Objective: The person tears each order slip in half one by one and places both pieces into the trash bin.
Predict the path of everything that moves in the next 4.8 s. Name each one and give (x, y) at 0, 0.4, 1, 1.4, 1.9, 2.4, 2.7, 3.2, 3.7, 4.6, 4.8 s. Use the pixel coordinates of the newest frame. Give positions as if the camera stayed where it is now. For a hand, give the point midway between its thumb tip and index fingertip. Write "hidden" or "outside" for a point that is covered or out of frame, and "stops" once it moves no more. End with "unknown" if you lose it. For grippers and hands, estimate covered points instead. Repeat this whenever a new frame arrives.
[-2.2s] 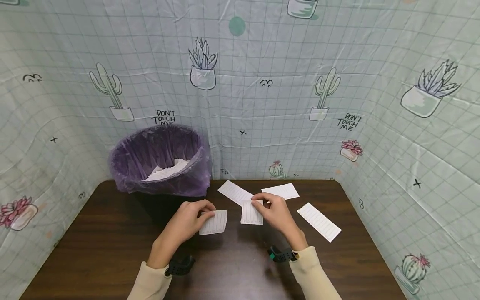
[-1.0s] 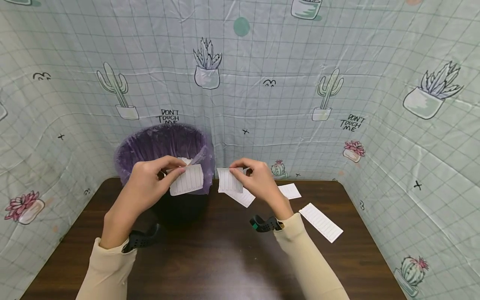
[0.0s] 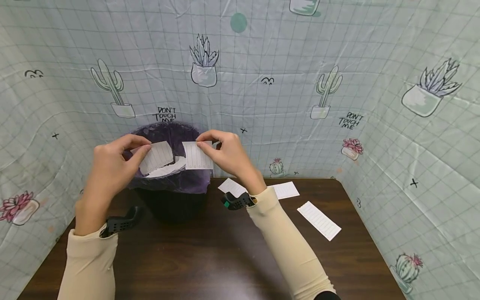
torn half of lined paper slip: (156, 157) (145, 157) (148, 160) hidden hidden hidden hidden hidden hidden hidden hidden
torn half of lined paper slip: (198, 155) (193, 149) (183, 145) (183, 144) (176, 148) hidden hidden hidden hidden hidden hidden
left hand: (153, 145) (142, 146) (146, 149) (149, 151) (150, 151) (167, 150) (185, 155) (208, 172) (215, 187) (220, 205) (220, 206)
right hand: (200, 143) (194, 138) (186, 135) (187, 135) (180, 137) (186, 135) (208, 135) (232, 158) (243, 173) (241, 193) (242, 197)

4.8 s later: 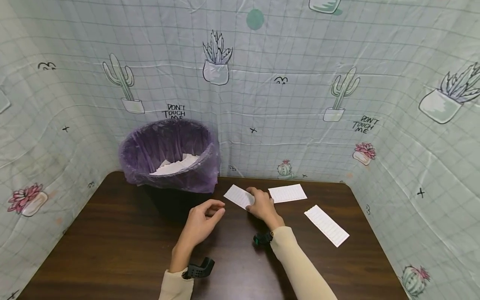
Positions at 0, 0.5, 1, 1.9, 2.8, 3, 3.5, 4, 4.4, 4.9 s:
white lined order slip: (241, 197) (243, 211) (243, 225) (247, 237) (248, 236) (248, 237) (247, 237) (245, 241) (245, 239) (246, 232)
left hand: (228, 207) (230, 209) (234, 212) (245, 226) (246, 226) (246, 226) (245, 228) (243, 229) (242, 226) (237, 221)
right hand: (249, 198) (252, 205) (251, 216) (252, 226) (249, 227) (249, 227) (249, 229) (247, 231) (248, 228) (257, 223)

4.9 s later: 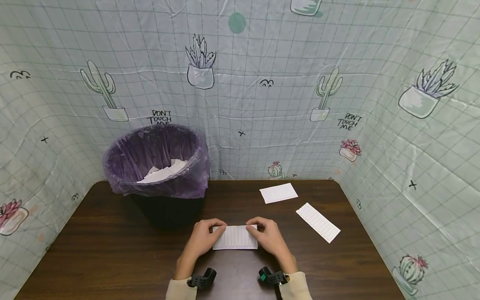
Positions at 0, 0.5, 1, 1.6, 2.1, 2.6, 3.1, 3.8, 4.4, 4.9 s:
white lined order slip: (235, 238) (235, 236) (237, 236) (236, 235) (236, 235) (236, 234) (223, 231) (222, 228) (219, 231) (218, 231)
left hand: (228, 225) (225, 225) (225, 226) (225, 225) (225, 225) (224, 224) (220, 221) (219, 222) stops
right hand: (249, 225) (251, 224) (251, 224) (251, 224) (251, 223) (253, 223) (256, 222) (258, 222) (261, 220) (261, 219)

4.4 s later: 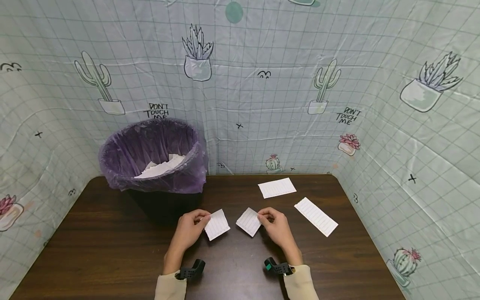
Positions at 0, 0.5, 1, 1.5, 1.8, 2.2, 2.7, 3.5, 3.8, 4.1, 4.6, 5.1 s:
white lined order slip: (217, 225) (216, 225) (216, 224) (214, 222) (210, 220) (204, 214) (192, 205) (177, 184) (170, 176) (165, 171) (152, 161) (140, 157)
torn half of lined paper slip: (250, 222) (250, 221) (249, 219) (245, 217) (242, 214) (234, 205) (224, 197) (213, 183) (203, 179) (196, 170) (187, 162) (179, 150)
left hand: (213, 215) (213, 216) (214, 214) (212, 212) (206, 210) (201, 205) (189, 196) (174, 172) (165, 165) (160, 162) (146, 152) (134, 149)
right hand: (259, 214) (259, 214) (259, 212) (255, 209) (252, 206) (246, 196) (235, 188) (225, 173) (215, 168) (207, 159) (199, 151) (191, 139)

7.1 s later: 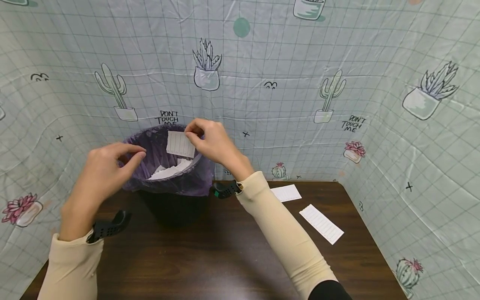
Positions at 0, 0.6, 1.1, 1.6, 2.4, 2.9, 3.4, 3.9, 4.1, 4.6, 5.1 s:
white lined order slip: (283, 194) (283, 194) (283, 194) (283, 194) (281, 194) (280, 195) (280, 196) (280, 196) (279, 195) (271, 200) (259, 213)
left hand: (148, 154) (157, 164) (179, 179) (217, 203) (225, 218) (233, 221) (239, 223) stops
right hand: (189, 134) (186, 134) (203, 142) (246, 167) (281, 187) (283, 189) (281, 191) (281, 191) (281, 191) (277, 193) (267, 205)

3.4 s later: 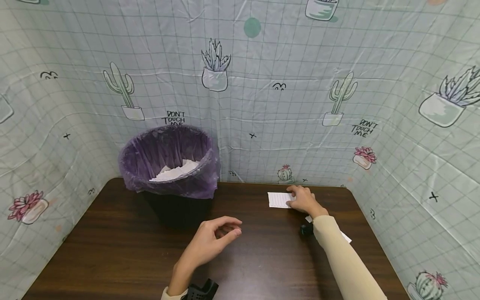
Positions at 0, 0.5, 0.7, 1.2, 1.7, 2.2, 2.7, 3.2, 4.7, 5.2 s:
white lined order slip: (286, 200) (286, 200) (285, 199) (277, 204) (265, 217) (253, 236) (246, 242) (246, 246) (241, 241) (242, 241)
left hand: (244, 227) (245, 228) (245, 228) (248, 228) (246, 227) (244, 225) (243, 225) (246, 231) (239, 228) (232, 227)
right hand: (287, 195) (287, 194) (286, 195) (283, 196) (272, 208) (260, 225) (249, 230) (247, 233) (246, 228) (251, 227)

